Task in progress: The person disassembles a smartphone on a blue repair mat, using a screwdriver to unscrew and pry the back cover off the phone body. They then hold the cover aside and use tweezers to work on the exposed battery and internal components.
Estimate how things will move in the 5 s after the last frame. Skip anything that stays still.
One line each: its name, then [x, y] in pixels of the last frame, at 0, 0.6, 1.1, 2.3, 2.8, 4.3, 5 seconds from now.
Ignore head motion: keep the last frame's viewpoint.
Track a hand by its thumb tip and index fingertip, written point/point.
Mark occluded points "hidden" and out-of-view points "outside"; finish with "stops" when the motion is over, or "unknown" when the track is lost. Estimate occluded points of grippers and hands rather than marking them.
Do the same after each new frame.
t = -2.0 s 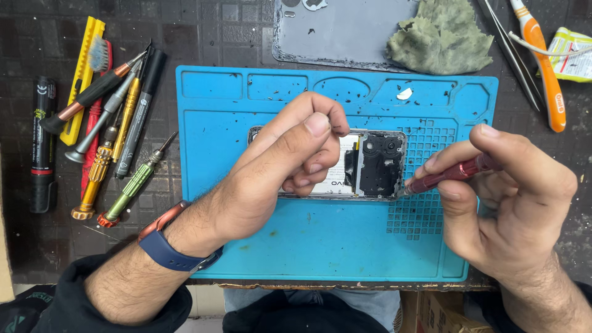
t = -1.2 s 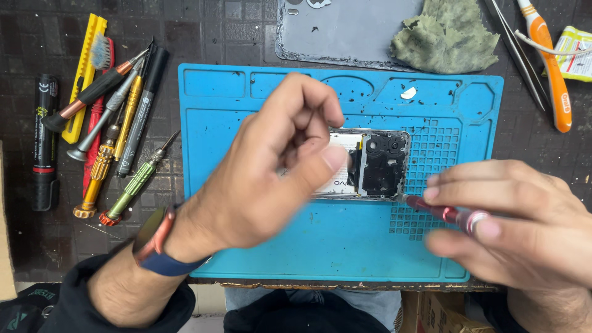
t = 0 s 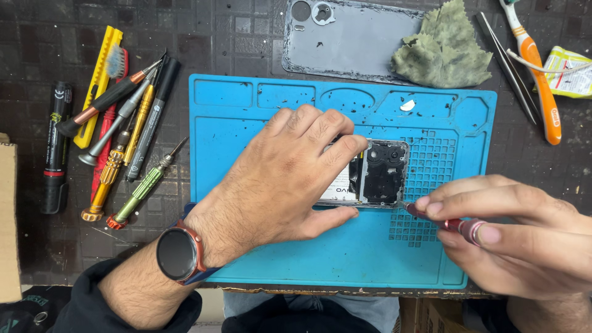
red precision screwdriver: [446, 222] [440, 228] [440, 221] [446, 221] [440, 219] [450, 208] [459, 194]
left hand: [349, 216]/[356, 144] [350, 215]/[357, 143] [349, 215]/[355, 143] [348, 215]/[357, 143] [348, 215]/[354, 142] [344, 212]/[350, 138] [279, 87]/[267, 78]
right hand: [440, 220]/[484, 227] [432, 235]/[469, 237] [432, 229]/[479, 231] [436, 218]/[473, 219] [431, 233]/[467, 219] [432, 203]/[507, 188] [447, 192]/[523, 171]

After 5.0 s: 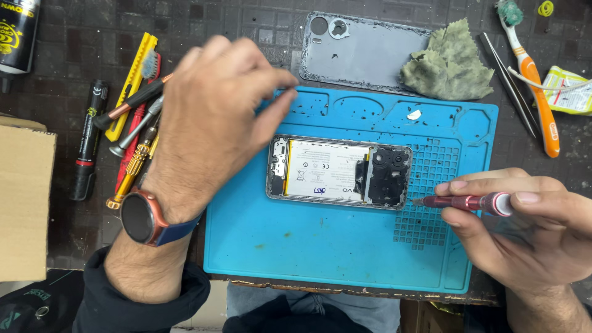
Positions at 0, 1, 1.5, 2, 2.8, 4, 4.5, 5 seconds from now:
red precision screwdriver: [462, 202] [457, 194] [456, 195] [452, 198] [463, 200] [460, 220] [458, 220] [472, 215]
left hand: [294, 94]/[284, 85] [298, 99]/[283, 90] [292, 105]/[285, 96] [294, 105]/[287, 95] [345, 176]/[341, 168] [356, 204]/[353, 193] [358, 208]/[353, 196] [334, 184]/[329, 145]
right hand: [451, 201]/[523, 181] [445, 195]/[507, 177] [445, 197]/[508, 180] [441, 200]/[497, 181] [450, 202]/[521, 178] [473, 217]/[523, 200] [468, 221]/[516, 202] [477, 207]/[478, 197]

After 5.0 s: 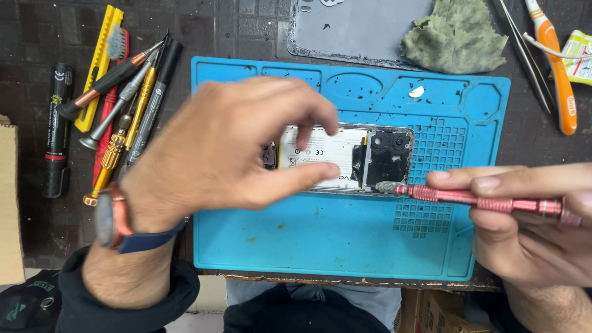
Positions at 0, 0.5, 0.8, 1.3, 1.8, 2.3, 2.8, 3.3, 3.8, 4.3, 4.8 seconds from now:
red precision screwdriver: [476, 199] [372, 103] [335, 118] [333, 116] [334, 115] [317, 128] [298, 133] [295, 135] [307, 126] [291, 123] [303, 131]
opened smartphone body with exposed battery: [335, 160] [335, 160] [336, 158] [335, 159] [337, 158] [347, 166] [352, 169] [350, 171] [349, 169] [348, 172] [344, 170]
left hand: [328, 172]/[322, 129] [259, 192]/[259, 110] [271, 196]/[262, 124] [269, 197]/[256, 125] [271, 195]/[262, 124] [285, 202]/[272, 128] [286, 205]/[276, 125] [281, 206]/[268, 129] [283, 207]/[268, 130] [283, 206]/[270, 131] [264, 228]/[237, 175]
right hand: [482, 191]/[483, 179] [365, 107]/[432, 77] [336, 125]/[387, 98] [328, 118]/[357, 109] [330, 119]/[363, 107] [306, 138]/[329, 126] [302, 134]/[316, 112] [275, 147]/[310, 118] [298, 141]/[317, 119] [298, 139]/[314, 116] [297, 144]/[310, 125]

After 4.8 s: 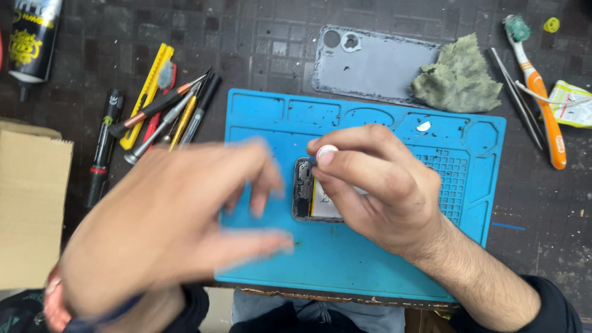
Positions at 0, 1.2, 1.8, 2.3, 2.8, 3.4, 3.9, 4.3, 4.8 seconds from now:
red precision screwdriver: [323, 156] [323, 152] [313, 162] [321, 160] [323, 156] [326, 160] [319, 159] [384, 130] [388, 106]
left hand: [282, 244]/[260, 193] outside/[286, 323] [276, 253]/[245, 255] [283, 91]/[288, 86] [288, 95]/[294, 91] stops
right hand: [315, 167]/[332, 151] [317, 167]/[338, 147] [312, 173]/[330, 159] [303, 172]/[329, 151] [308, 167]/[333, 148] [309, 169]/[334, 150] [312, 172]/[321, 157] [374, 141]/[414, 117] [388, 114]/[445, 91]

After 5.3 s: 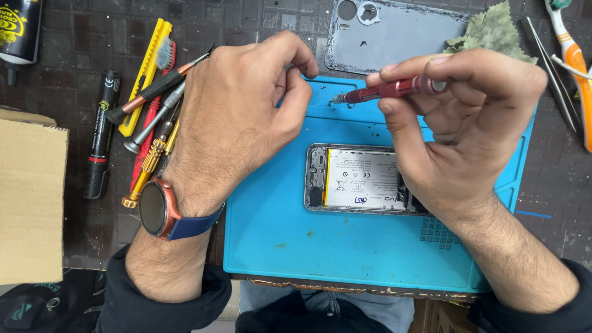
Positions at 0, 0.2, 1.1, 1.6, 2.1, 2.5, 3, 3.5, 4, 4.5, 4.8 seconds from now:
red precision screwdriver: [388, 90] [400, 87] [373, 154] [372, 156] [372, 160] [369, 163] [337, 186] [326, 199] [314, 215] [302, 202] [303, 205]
left hand: [296, 75]/[304, 70] [300, 73]/[308, 67] [294, 182]/[279, 183] [294, 181]/[278, 183] [293, 182]/[279, 183] [296, 184]/[278, 184] [296, 184]/[279, 182] [279, 182]/[278, 178] [295, 185]/[278, 180] [276, 179]/[279, 179] [285, 178]/[284, 172]
right hand: [391, 95]/[452, 74] [406, 96]/[472, 66] [369, 159]/[400, 119] [370, 161]/[400, 123] [369, 162]/[401, 126] [364, 168]/[392, 130] [344, 195]/[348, 178] [309, 205]/[316, 193] [303, 219]/[310, 211] [300, 216]/[307, 201] [297, 215]/[300, 210]

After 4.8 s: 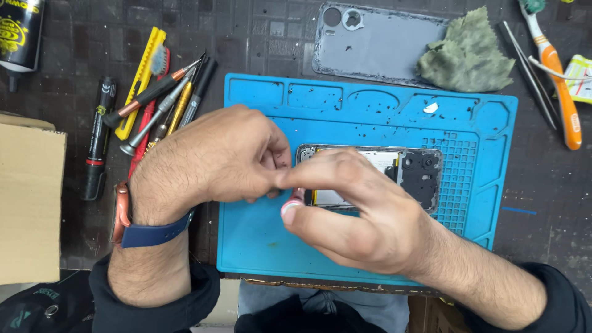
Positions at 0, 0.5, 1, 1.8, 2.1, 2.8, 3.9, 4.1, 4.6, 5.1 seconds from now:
red precision screwdriver: [293, 203] [296, 201] [303, 195] [300, 197] [303, 195] [304, 199] [306, 205] [306, 211] [334, 172] [388, 91]
left hand: [279, 180]/[278, 174] [291, 183]/[285, 174] [285, 184]/[283, 174] [287, 181]/[284, 171] [287, 180]/[287, 172] [291, 182]/[286, 172] [281, 181]/[281, 171] [287, 183]/[284, 171] stops
right hand: [289, 214]/[290, 208] [294, 209]/[295, 200] [298, 208]/[302, 196] [302, 208]/[306, 199] [302, 210]/[310, 196] [303, 209]/[311, 198] [303, 218]/[303, 212] [301, 217]/[300, 219] [325, 181]/[340, 166] [384, 96]/[435, 72]

